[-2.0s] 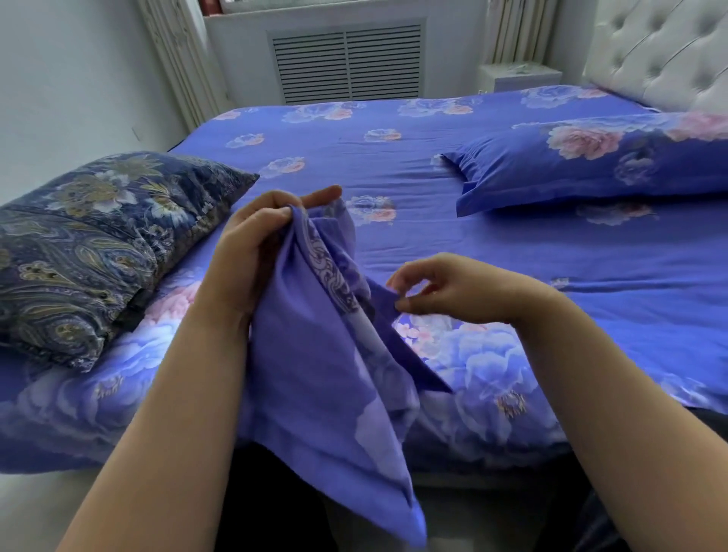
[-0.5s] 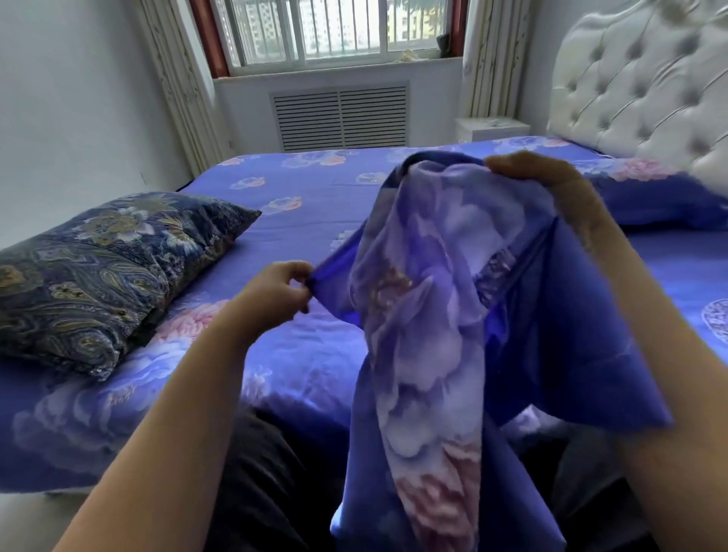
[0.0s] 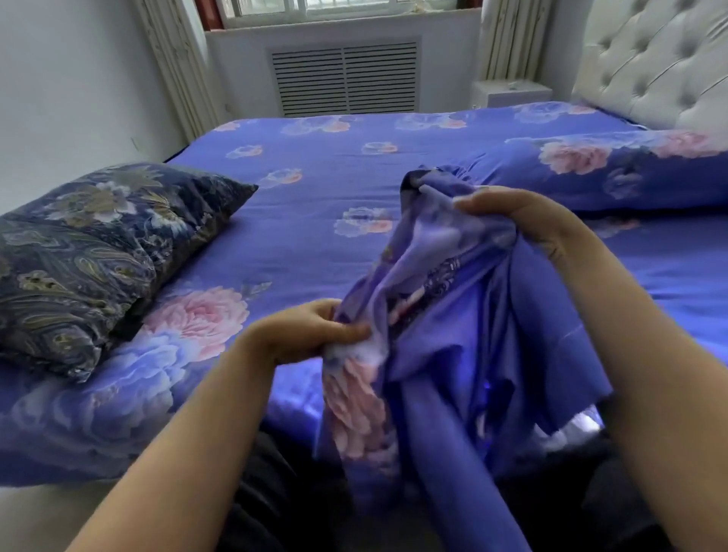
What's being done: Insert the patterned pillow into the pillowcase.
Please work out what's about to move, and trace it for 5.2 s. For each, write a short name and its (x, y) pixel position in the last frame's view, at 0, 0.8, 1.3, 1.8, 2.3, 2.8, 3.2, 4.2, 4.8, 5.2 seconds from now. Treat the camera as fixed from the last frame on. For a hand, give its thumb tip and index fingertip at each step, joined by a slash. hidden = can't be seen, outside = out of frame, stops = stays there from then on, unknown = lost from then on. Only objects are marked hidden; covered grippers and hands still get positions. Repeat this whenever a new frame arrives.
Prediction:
purple floral pillowcase: (455, 336) (358, 301) (362, 317) (381, 322) (354, 271) (353, 285) (316, 290) stops
dark paisley patterned pillow: (102, 253) (102, 253) (102, 253) (102, 253) (102, 253) (102, 253) (102, 253) (57, 273) (220, 186) (500, 233)
left hand: (379, 342)/(383, 339) (255, 333)/(255, 339) (296, 283)/(310, 271) (340, 324)/(335, 323) (340, 257)/(334, 245) (320, 262)/(312, 278) (213, 275)/(190, 253) (59, 301)/(49, 283) (129, 278)/(121, 276) (319, 278)/(319, 263)
right hand: (448, 205)/(426, 197) (400, 339)/(393, 335) (395, 309)/(420, 277) (473, 286)/(470, 281) (370, 330)/(373, 300) (422, 325)/(417, 329) (275, 287)/(276, 284) (170, 242)/(176, 275) (232, 235)/(212, 218) (428, 272)/(432, 280)

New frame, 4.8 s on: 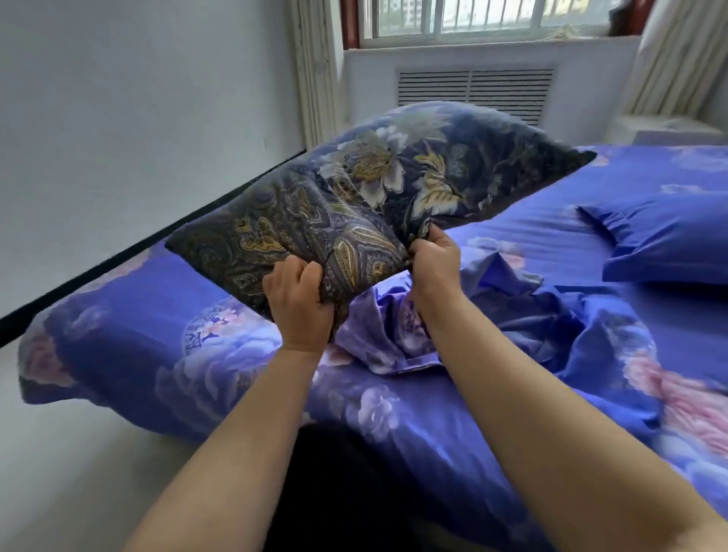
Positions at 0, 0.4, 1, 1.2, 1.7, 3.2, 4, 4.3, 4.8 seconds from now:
dark paisley patterned pillow: (375, 199) outside outside outside outside outside outside outside outside
left hand: (313, 280)/(313, 280) (489, 319)/(499, 304) (522, 385)/(534, 325) (547, 416)/(547, 314) (640, 398)/(634, 319) (688, 403)/(694, 345) (675, 445)/(644, 386) (660, 436)/(644, 379) (657, 466)/(641, 352)
right hand: (407, 255)/(395, 236) (637, 344)/(643, 355) (589, 379)/(611, 306) (607, 352)/(597, 304) (713, 364)/(691, 358) (664, 356)/(708, 376) (677, 451)/(673, 346) (656, 462)/(647, 336) (654, 471)/(650, 368)

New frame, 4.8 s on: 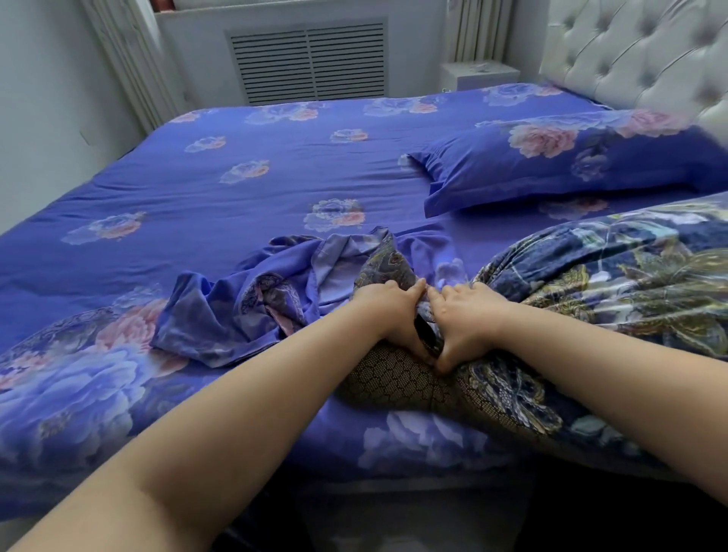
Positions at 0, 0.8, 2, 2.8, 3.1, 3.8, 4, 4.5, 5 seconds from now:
purple floral pillowcase: (284, 294) (284, 294) (267, 298) (251, 324) (238, 329) (277, 313) (259, 326) (239, 282) (238, 293)
dark paisley patterned pillow: (569, 324) (578, 319) (518, 275) (492, 316) (493, 315) (496, 313) (494, 316) stops
left hand: (434, 364)/(423, 274) (431, 350)/(411, 314) (309, 315)/(307, 323) (258, 247)/(254, 257) (214, 275)/(242, 266) (339, 202)/(348, 206) (276, 233)/(282, 214) (329, 235)/(333, 240) (314, 288)/(290, 274)
right hand: (431, 369)/(428, 286) (429, 379)/(411, 280) (389, 276)/(409, 243) (333, 287)/(335, 271) (326, 295)/(310, 246) (321, 317)/(314, 296) (319, 312)/(301, 274) (312, 319)/(311, 286) (320, 297)/(297, 229)

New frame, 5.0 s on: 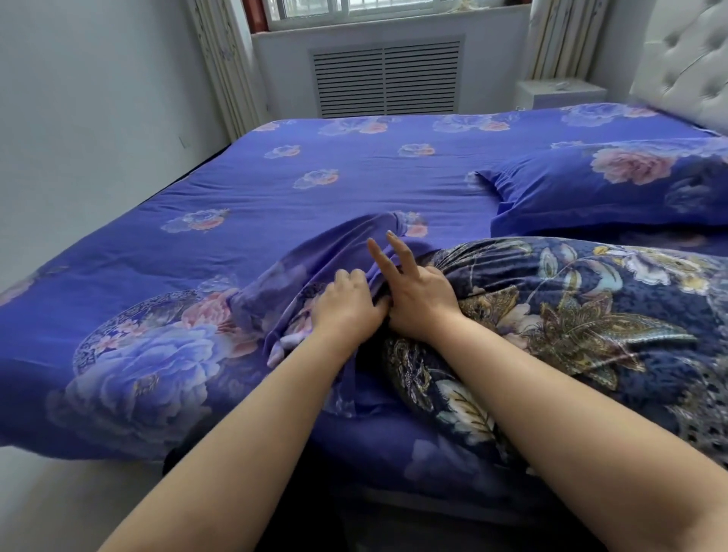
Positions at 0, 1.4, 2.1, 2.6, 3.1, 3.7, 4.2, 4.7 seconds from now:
purple floral pillowcase: (313, 290) (297, 254) (337, 245) (302, 262) (303, 283) (281, 301) (276, 304) (282, 312)
dark paisley patterned pillow: (563, 347) (485, 359) (484, 366) (489, 377) (501, 377) (501, 372) (504, 374) (512, 373)
left hand: (381, 295)/(359, 279) (289, 301)/(296, 291) (350, 307)/(349, 302) (291, 302)/(293, 277) (334, 309)/(304, 291) (330, 307)/(308, 293) (337, 315)/(337, 327) (327, 325)/(333, 334)
right hand: (386, 304)/(373, 237) (383, 230)/(397, 239) (399, 222)/(416, 219) (327, 304)/(369, 260) (338, 313)/(346, 277) (326, 343)/(325, 298) (331, 341)/(327, 303) (338, 333)/(334, 300)

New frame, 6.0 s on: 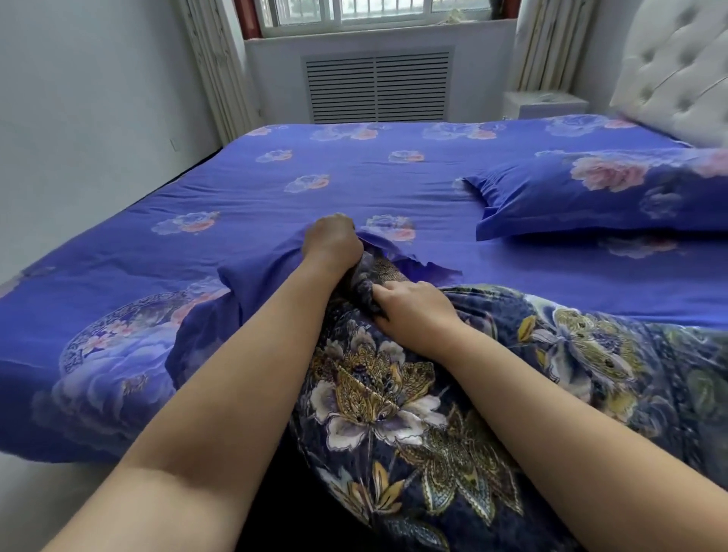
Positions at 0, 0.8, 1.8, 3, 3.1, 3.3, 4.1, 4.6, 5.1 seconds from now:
purple floral pillowcase: (262, 296) (269, 291) (272, 282) (290, 301) (302, 300) (332, 299) (331, 314) stops
dark paisley patterned pillow: (478, 393) (475, 386) (483, 308) (474, 310) (486, 313) (495, 299) (487, 302) (473, 303) (473, 301)
left hand: (343, 240)/(348, 237) (343, 260)/(345, 245) (320, 275)/(330, 290) (218, 271)/(216, 283) (216, 260)/(214, 273) (197, 280)/(199, 295) (216, 295)/(241, 309) (234, 361)/(234, 361) (251, 376)/(243, 366)
right hand: (367, 306)/(370, 290) (381, 293)/(409, 260) (364, 244)/(360, 272) (357, 368)/(362, 364) (394, 368)/(395, 366) (479, 325)/(490, 330) (410, 334)/(442, 335) (416, 335)/(426, 346) (411, 344)/(438, 328)

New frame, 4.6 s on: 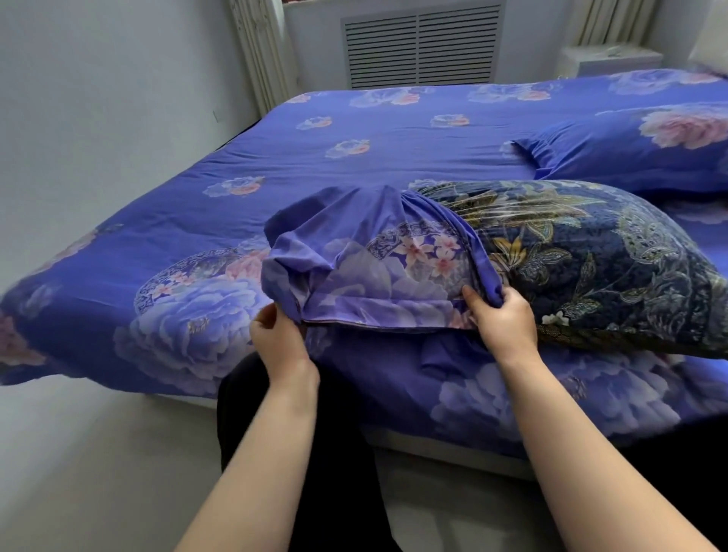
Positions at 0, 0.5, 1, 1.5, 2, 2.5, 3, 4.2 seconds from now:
left hand: (289, 303)/(289, 302) (304, 319)/(297, 308) (305, 334)/(304, 319) (299, 278)/(289, 258) (289, 312)/(296, 314) (276, 338)/(284, 332) (334, 349)/(332, 334) (271, 265)/(273, 267)
right hand: (464, 286)/(473, 297) (458, 294)/(486, 281) (324, 284)/(320, 279) (340, 296)/(336, 292) (309, 328)/(313, 325) (290, 293)/(272, 281) (305, 328)/(316, 317) (334, 268)/(350, 259)

